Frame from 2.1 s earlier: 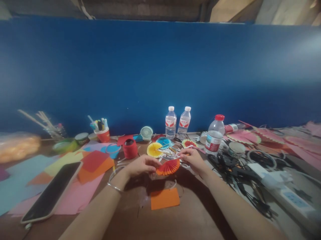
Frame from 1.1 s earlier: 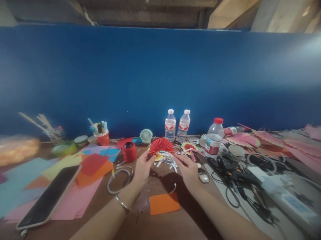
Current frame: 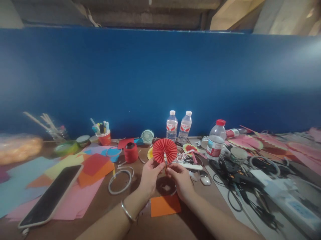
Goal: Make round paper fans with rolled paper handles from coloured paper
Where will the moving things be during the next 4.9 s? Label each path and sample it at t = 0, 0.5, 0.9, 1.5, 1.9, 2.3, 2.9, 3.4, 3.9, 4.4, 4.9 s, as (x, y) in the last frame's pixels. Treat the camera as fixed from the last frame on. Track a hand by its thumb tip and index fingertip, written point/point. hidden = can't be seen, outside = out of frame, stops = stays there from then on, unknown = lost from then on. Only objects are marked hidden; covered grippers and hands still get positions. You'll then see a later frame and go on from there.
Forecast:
red and orange paper fan: (165, 151) (163, 153) (156, 161) (159, 164) (161, 164) (160, 165) (171, 150) (165, 155) (163, 153) (161, 153) (161, 152)
left hand: (164, 164)/(163, 159) (167, 169)/(164, 160) (150, 156)/(154, 153) (159, 164)/(159, 162) (160, 164)/(160, 163) (160, 164)/(160, 163) (162, 164)/(162, 161) (167, 167)/(165, 167) (168, 166)/(166, 166) (167, 166)/(165, 165) (166, 164)/(163, 165)
right hand: (168, 169)/(169, 168) (170, 169)/(168, 168) (173, 170)/(169, 167) (175, 166)/(172, 166) (177, 168)/(174, 166) (174, 167)/(171, 165) (175, 161)/(176, 162) (169, 168)/(167, 170) (168, 168)/(167, 176) (167, 168)/(165, 173) (170, 167)/(165, 168)

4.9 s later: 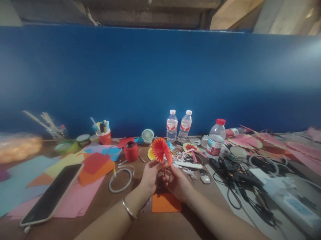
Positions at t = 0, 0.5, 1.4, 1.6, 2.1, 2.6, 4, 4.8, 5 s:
red and orange paper fan: (161, 151) (161, 147) (161, 148) (167, 139) (170, 167) (149, 155) (136, 143) stops
yellow paper fan: (151, 154) (151, 154) (151, 154) (151, 154) (151, 154) (151, 154) (151, 154) (155, 140) (154, 133)
left hand: (166, 162)/(164, 163) (162, 159)/(162, 160) (167, 165)/(164, 159) (165, 165)/(162, 161) (158, 162)/(158, 159) (152, 157)/(152, 156) (146, 153)/(147, 153) stops
right hand: (170, 165)/(166, 166) (175, 164)/(167, 166) (169, 167)/(168, 167) (183, 154)/(182, 153) (200, 150)/(199, 150) (183, 138)/(180, 140) (165, 155)/(164, 143) (169, 147)/(167, 148) (161, 147)/(160, 148)

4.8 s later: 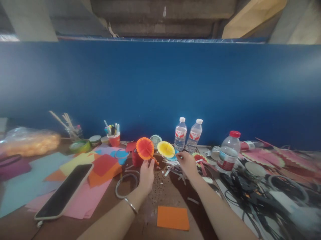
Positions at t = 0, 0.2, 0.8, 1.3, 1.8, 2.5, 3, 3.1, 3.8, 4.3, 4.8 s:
red and orange paper fan: (145, 148) (145, 148) (151, 148) (154, 147) (151, 147) (163, 143) (154, 145) (154, 146) (152, 146) (148, 145) (156, 148)
yellow paper fan: (166, 149) (167, 143) (158, 148) (160, 147) (159, 147) (153, 144) (145, 147) (143, 148) (157, 147) (154, 145) (161, 147)
blue paper fan: (173, 157) (173, 157) (173, 157) (173, 157) (173, 157) (173, 154) (178, 136) (172, 137) (160, 144) (165, 143) (166, 145)
left hand: (155, 160)/(156, 160) (155, 160)/(155, 160) (161, 164)/(162, 160) (160, 163)/(160, 162) (162, 165)/(161, 162) (156, 164)/(157, 159) (156, 163)/(155, 159) (156, 162)/(154, 160) (161, 164)/(159, 161) (159, 162)/(157, 160) (161, 166)/(159, 162)
right hand: (177, 155)/(176, 157) (170, 155)/(168, 155) (163, 162)/(161, 161) (162, 162)/(161, 162) (163, 160)/(162, 161) (182, 161)/(182, 163) (181, 151)/(180, 152) (177, 151)/(176, 152) (162, 160)/(163, 159) (165, 157)/(164, 159) (162, 161)/(162, 160)

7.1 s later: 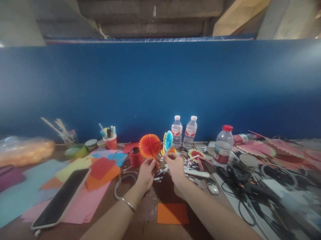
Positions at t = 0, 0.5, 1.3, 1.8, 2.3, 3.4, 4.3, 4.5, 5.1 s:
red and orange paper fan: (150, 146) (146, 151) (142, 153) (137, 150) (132, 151) (137, 146) (136, 145) (136, 145) (132, 147)
yellow paper fan: (165, 143) (166, 144) (156, 144) (159, 142) (155, 139) (159, 142) (159, 143) (160, 142) (153, 138)
blue paper fan: (169, 141) (170, 143) (173, 141) (150, 149) (147, 152) (147, 151) (146, 152) (146, 152) (141, 153)
orange and yellow paper fan: (172, 151) (172, 151) (172, 151) (172, 151) (172, 151) (172, 151) (172, 151) (169, 149) (152, 151)
left hand: (156, 161)/(155, 160) (158, 162)/(158, 160) (155, 161)/(154, 159) (154, 161)/(153, 160) (153, 162)/(152, 160) (156, 162)/(154, 159) (152, 161)/(149, 158) (152, 161)/(149, 157) (154, 162)/(151, 162)
right hand: (164, 155)/(165, 157) (166, 156)/(166, 158) (165, 154)/(163, 154) (156, 163)/(154, 161) (157, 166)/(156, 164) (157, 165)/(155, 167) (178, 157)/(177, 159) (179, 156)/(177, 158) (157, 166)/(157, 170)

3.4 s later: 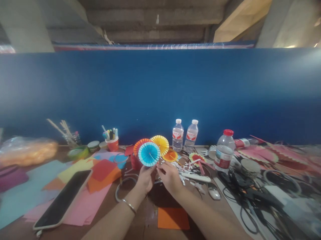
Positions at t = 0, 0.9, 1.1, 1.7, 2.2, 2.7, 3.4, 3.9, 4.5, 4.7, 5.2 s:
red and orange paper fan: (139, 148) (138, 148) (138, 147) (133, 149) (137, 148) (152, 142) (152, 141) (152, 138) (160, 138) (160, 138) (150, 136)
yellow paper fan: (161, 145) (160, 146) (161, 145) (155, 140) (158, 142) (168, 146) (167, 145) (171, 150) (176, 146) (176, 146) (167, 140)
blue paper fan: (149, 154) (147, 155) (148, 155) (143, 155) (146, 156) (153, 153) (152, 153) (148, 147) (154, 147) (154, 147) (146, 146)
orange and yellow paper fan: (171, 156) (171, 156) (171, 152) (157, 153) (160, 156) (163, 157) (164, 158) (161, 156) (165, 158) (165, 158) (158, 152)
right hand: (159, 168)/(156, 169) (179, 161)/(178, 163) (180, 159)/(178, 161) (159, 169)/(158, 173) (157, 170)/(158, 173) (160, 168)/(160, 172) (160, 168)/(162, 174) (173, 146)/(171, 147) (180, 142)/(178, 142) (180, 142)/(178, 141) (168, 151)/(169, 149)

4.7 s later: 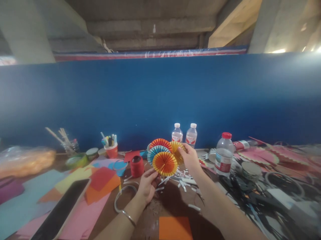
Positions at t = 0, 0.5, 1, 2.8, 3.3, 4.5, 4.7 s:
red and orange paper fan: (159, 144) (150, 142) (146, 142) (172, 161) stops
yellow paper fan: (176, 151) (167, 145) (162, 144) (163, 166) stops
blue paper fan: (153, 153) (146, 152) (145, 154) (181, 166) stops
orange and yellow paper fan: (165, 164) (158, 159) (160, 161) (170, 176) (170, 176) hidden hidden
smartphone in a light case: (61, 211) (61, 211) (61, 211) (60, 211) (82, 229) (173, 225) (174, 236)
left hand: (158, 173)/(156, 169) (153, 170)/(150, 167) (150, 169)/(148, 166) (82, 199)/(66, 187) (105, 221)/(83, 191) (186, 236)/(154, 186) (171, 213)/(160, 188)
right hand: (179, 147)/(177, 146) (168, 157)/(168, 155) (170, 159)/(170, 160) (176, 191)/(176, 182) (160, 237)/(152, 223) (194, 214)/(174, 202) (195, 203)/(171, 197)

